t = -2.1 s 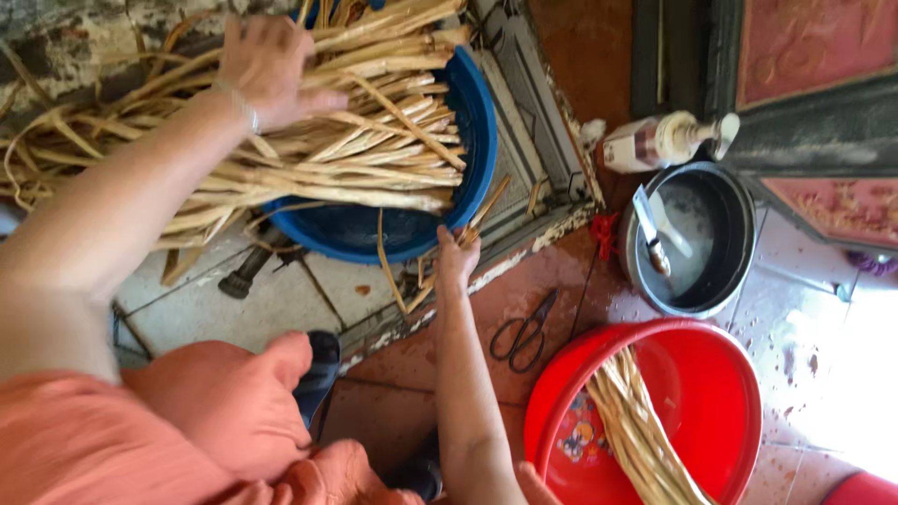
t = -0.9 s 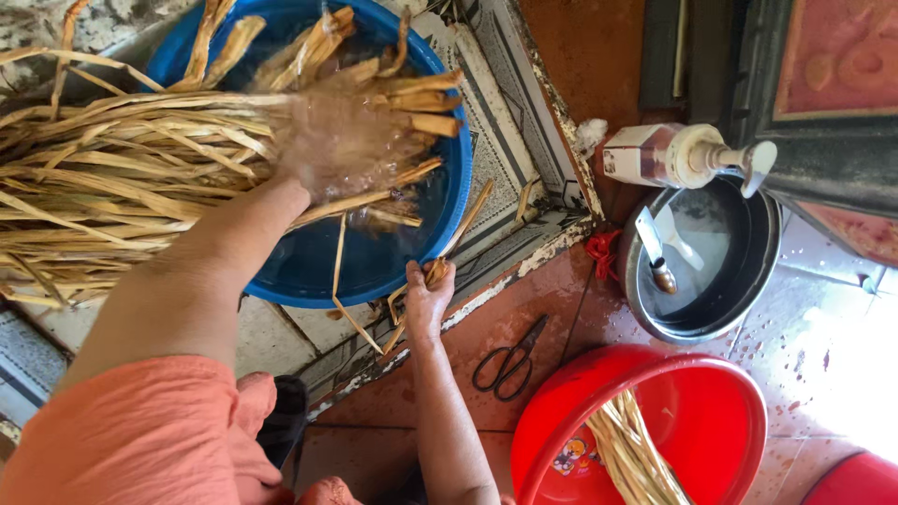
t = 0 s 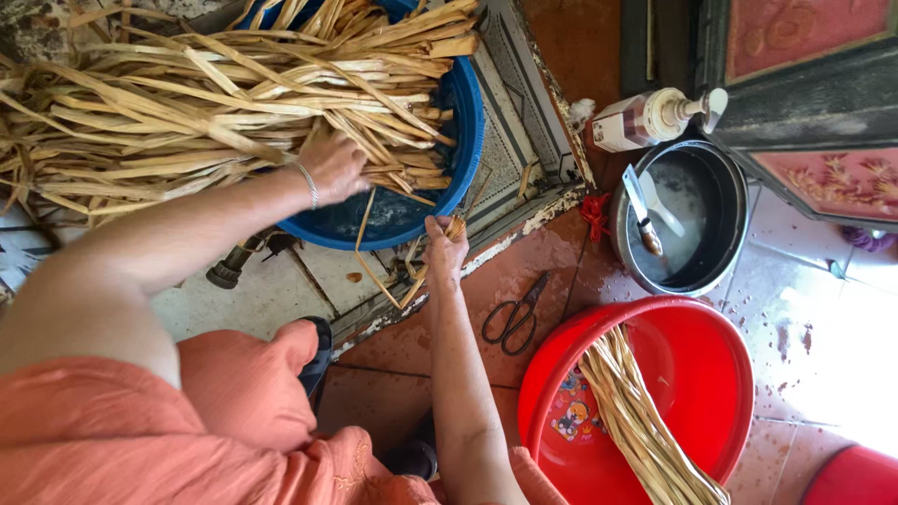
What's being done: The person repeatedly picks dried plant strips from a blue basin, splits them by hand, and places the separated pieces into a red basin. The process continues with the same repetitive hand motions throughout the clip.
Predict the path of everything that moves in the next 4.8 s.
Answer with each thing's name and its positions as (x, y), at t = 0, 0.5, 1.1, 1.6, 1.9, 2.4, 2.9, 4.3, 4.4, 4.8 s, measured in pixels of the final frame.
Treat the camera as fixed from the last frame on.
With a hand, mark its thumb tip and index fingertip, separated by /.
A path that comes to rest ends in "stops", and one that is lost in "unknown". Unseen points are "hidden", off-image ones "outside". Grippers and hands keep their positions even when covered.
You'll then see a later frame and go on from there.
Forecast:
small bunch of dried plant strips: (428, 260) (423, 254) (404, 253) (391, 262) (411, 262) (406, 259) (389, 254) (434, 249) (447, 244) (484, 254)
left hand: (371, 187)/(357, 155) (431, 190)/(429, 180) (430, 224)/(429, 213) (446, 223)/(442, 222) (435, 207)/(420, 199) (439, 211)/(427, 205) (449, 210)/(445, 209) (405, 268)/(390, 288) (406, 267)/(390, 287) (400, 288)/(380, 306)
right hand: (428, 212)/(439, 216) (449, 196)/(443, 175) (454, 214)/(450, 202) (467, 199)/(443, 179) (468, 199)/(448, 193) (457, 211)/(462, 189) (465, 206)/(445, 188) (617, 212)/(602, 210) (629, 211)/(611, 212) (685, 231)/(675, 228)

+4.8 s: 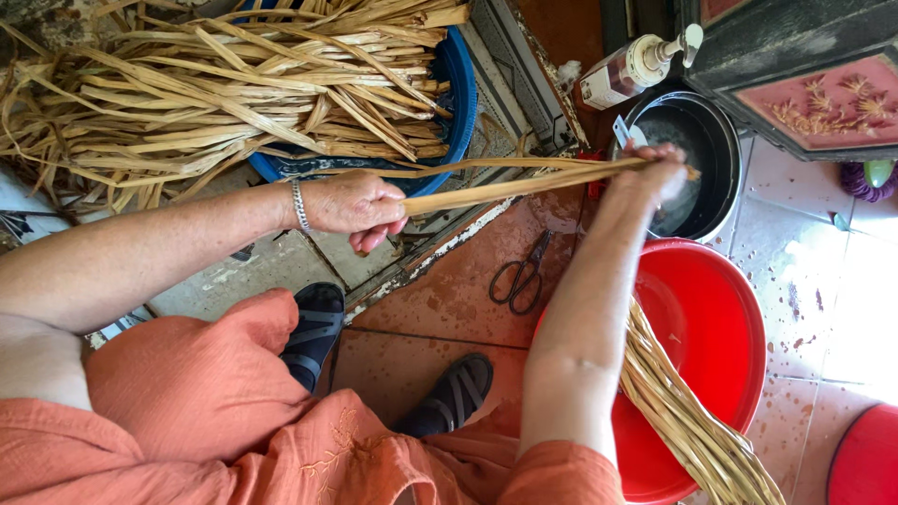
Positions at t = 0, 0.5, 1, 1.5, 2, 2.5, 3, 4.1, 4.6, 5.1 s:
small bunch of dried plant strips: (484, 189) (561, 196) (506, 163) (385, 185) (410, 203) (462, 153) (500, 175) (481, 131) (434, 193) (431, 182)
left hand: (404, 213)/(386, 235) (375, 216)/(361, 235) (337, 150)/(351, 135) (355, 118)/(366, 121) (412, 175)/(417, 153) (459, 157)/(441, 176) (446, 190)/(430, 192) (322, 144)/(344, 121) (358, 101)/(361, 88) (419, 153)/(424, 152)
right hand: (681, 160)/(670, 155) (800, 186)/(776, 178) (732, 151)/(679, 131) (405, 161)/(402, 154) (477, 130)/(472, 128) (476, 133)/(453, 130) (649, 158)/(642, 160) (588, 129)/(540, 133) (484, 111)/(478, 108) (460, 123)/(460, 132)

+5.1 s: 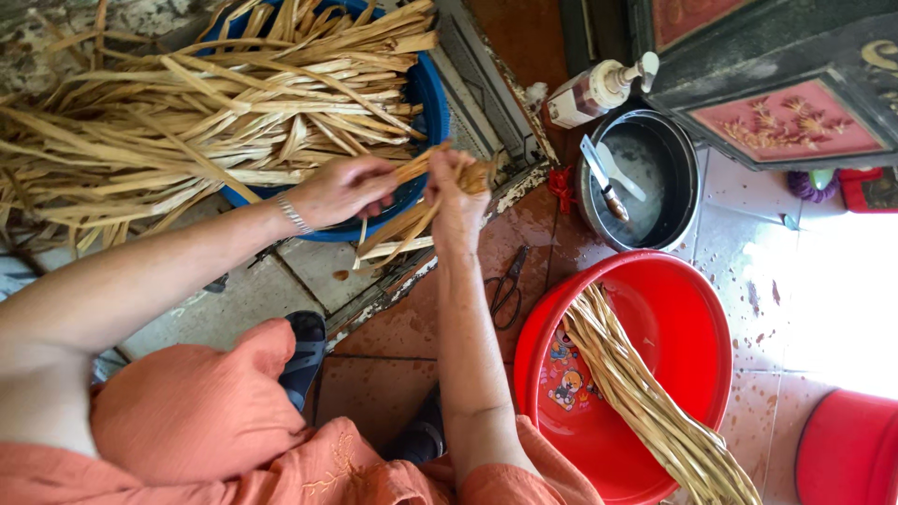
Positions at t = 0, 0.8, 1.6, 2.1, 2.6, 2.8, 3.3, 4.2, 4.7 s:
small bunch of dried plant strips: (410, 210) (447, 201) (538, 232) (587, 196) (515, 141) (554, 110) (408, 144) (349, 170) (428, 147)
left hand: (397, 183)/(402, 181) (426, 212)/(413, 225) (378, 252)/(366, 247) (302, 218)/(317, 194) (445, 234)/(454, 132) (395, 187)/(393, 183) (347, 200)/(321, 180) (288, 160)/(290, 165) (378, 196)/(381, 138)
right hand: (437, 154)/(437, 161) (496, 178)/(489, 179) (723, 244)/(714, 236) (808, 197)/(795, 192) (726, 27)/(666, 38) outside (443, 104)/(432, 104) (343, 187)/(346, 172) (494, 76)/(483, 93)

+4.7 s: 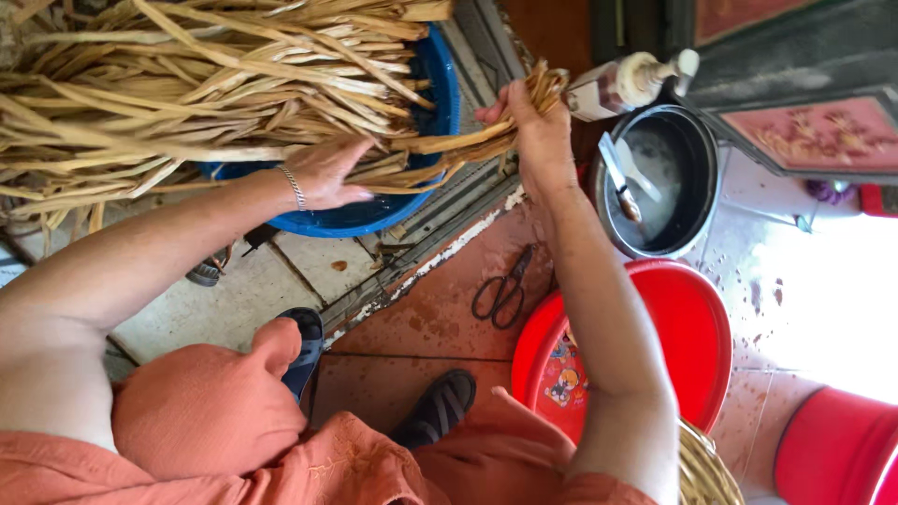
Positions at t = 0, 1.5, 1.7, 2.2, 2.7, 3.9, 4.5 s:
small bunch of dried plant strips: (435, 147) hidden (695, 363) (637, 408) (650, 427) hidden hidden
thick bundle of dried plant strips: (697, 463) (697, 463) (697, 463) (697, 463) (697, 463) (723, 473) (657, 404)
left hand: (380, 201)/(384, 137) (546, 141)/(537, 146) (611, 294)/(600, 292) (613, 368)/(609, 355) (453, 222)/(456, 208) (366, 258)/(364, 239) (352, 261)/(350, 240)
right hand: (513, 80)/(499, 96) (811, 406)/(816, 409) outside (699, 479)/(698, 475) (578, 410)/(639, 359) (675, 445)/(674, 440) (585, 357)/(639, 326)

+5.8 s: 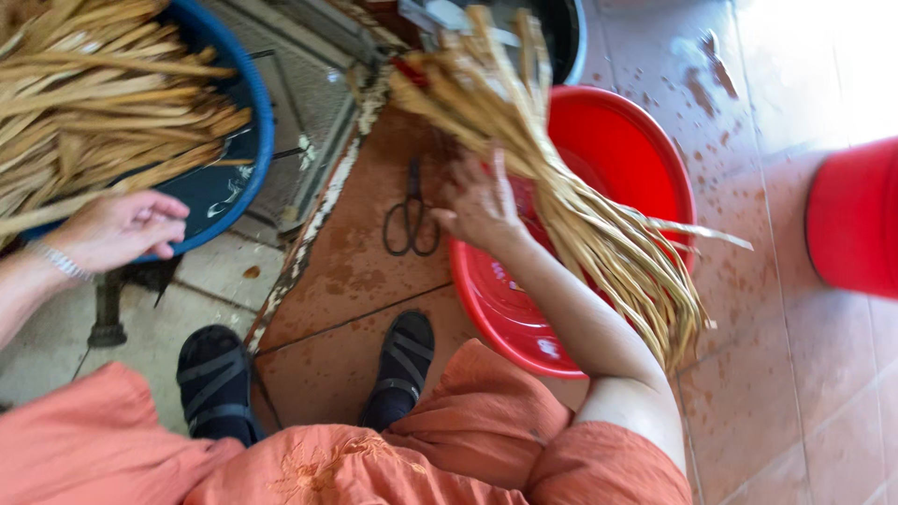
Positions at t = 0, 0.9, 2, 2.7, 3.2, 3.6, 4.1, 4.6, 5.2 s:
long dried plant strip: hidden hidden (222, 27) outside outside outside (385, 80) (398, 99) (246, 84)
left hand: (191, 226)/(201, 211) (120, 68)/(109, 55) (207, 80)/(216, 58) outside outside (366, 31)/(369, 69) (324, 125)/(317, 139) (221, 188)/(206, 190) (47, 132)/(52, 86)
right hand: (435, 217)/(451, 183) (357, 170)/(356, 158) outside outside unknown

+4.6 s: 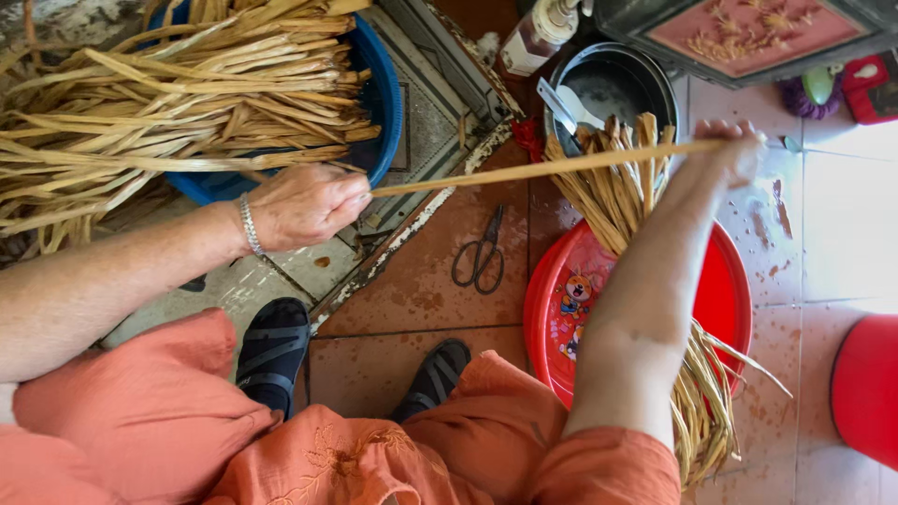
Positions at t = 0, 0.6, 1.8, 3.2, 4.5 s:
long dried plant strip: (519, 171) (405, 126) (355, 180) (447, 117) (521, 111)
long dried plant strip: hidden hidden (396, 124) (500, 133) (518, 140)
left hand: (365, 204)/(350, 202) (236, 118)/(251, 85) (398, 128)/(407, 133) (465, 158)/(453, 184) (312, 188)/(310, 188)
right hand: (773, 121)/(755, 111) (590, 35)/(580, 35) (422, 93)/(423, 91) (688, 43)/(669, 24) (812, 58)/(789, 45)

